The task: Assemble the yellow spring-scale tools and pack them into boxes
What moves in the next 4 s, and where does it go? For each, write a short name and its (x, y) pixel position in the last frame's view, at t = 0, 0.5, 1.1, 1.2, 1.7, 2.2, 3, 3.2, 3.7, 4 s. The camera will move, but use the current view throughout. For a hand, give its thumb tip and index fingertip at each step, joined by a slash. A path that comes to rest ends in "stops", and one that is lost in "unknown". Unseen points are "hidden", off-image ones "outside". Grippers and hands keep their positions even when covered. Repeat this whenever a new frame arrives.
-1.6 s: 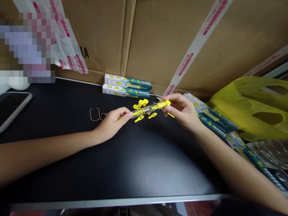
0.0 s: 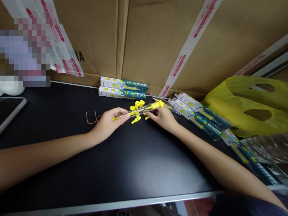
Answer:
yellow and clear spring scale: (139, 111) (138, 112) (142, 116) (142, 116) (141, 117) stops
small yellow end nut: hidden hidden (171, 111) (170, 111) (169, 113) (169, 114) (169, 116) stops
left hand: (130, 116)/(130, 115) (130, 116)/(130, 115) (132, 119)/(131, 117) (132, 119)/(131, 117) (132, 120)/(131, 118) (132, 120)/(131, 118) (133, 121)/(132, 120) stops
right hand: (146, 112)/(151, 113) (153, 107)/(155, 107) (172, 110)/(169, 109) (171, 111)/(169, 110) (169, 111)/(168, 114) (170, 111)/(167, 115) (170, 109)/(168, 122) (168, 113)/(168, 117) (167, 113)/(168, 118) (169, 111)/(167, 120)

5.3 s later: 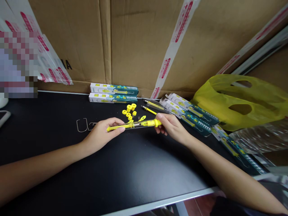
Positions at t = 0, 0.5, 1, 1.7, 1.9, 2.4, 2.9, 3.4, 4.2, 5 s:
left hand: (125, 127)/(125, 126) (126, 129)/(125, 124) (125, 129)/(126, 124) (124, 127)/(124, 132) (123, 126)/(124, 131) (124, 126)/(124, 130) (123, 126)/(124, 129) (124, 128)/(124, 129) (123, 126)/(121, 120) (119, 120)/(114, 117)
right hand: (157, 114)/(158, 128) (152, 127)/(152, 120) (153, 129)/(153, 120) (153, 129)/(155, 119) (156, 125)/(154, 116) (154, 124)/(157, 121) (155, 125)/(157, 118) (153, 128)/(156, 121) (153, 126)/(155, 120) (151, 125)/(153, 118)

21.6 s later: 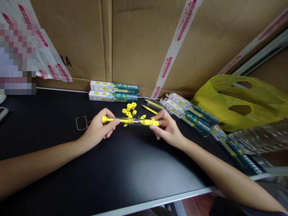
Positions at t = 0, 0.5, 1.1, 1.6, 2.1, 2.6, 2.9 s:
yellow and clear spring scale: (130, 121) (133, 127) (137, 143) (137, 145) (138, 143) (138, 145) (137, 142)
small yellow end nut: (157, 123) (155, 131) (155, 152) (156, 154) (157, 151) (157, 153) (155, 148)
metal wire hook: hidden hidden (93, 123) (93, 116) (113, 117) (95, 119) (96, 119)
left hand: (120, 119)/(113, 121) (124, 125)/(119, 127) (129, 142)/(125, 138) (130, 144)/(125, 141) (129, 141)/(124, 141) (129, 142)/(125, 140) (128, 139)/(124, 138)
right hand: (150, 126)/(156, 122) (153, 118)/(154, 112) (98, 122)/(97, 121) (98, 114)/(96, 114) (112, 114)/(113, 115) (95, 114)/(93, 117) (102, 112)/(98, 116)

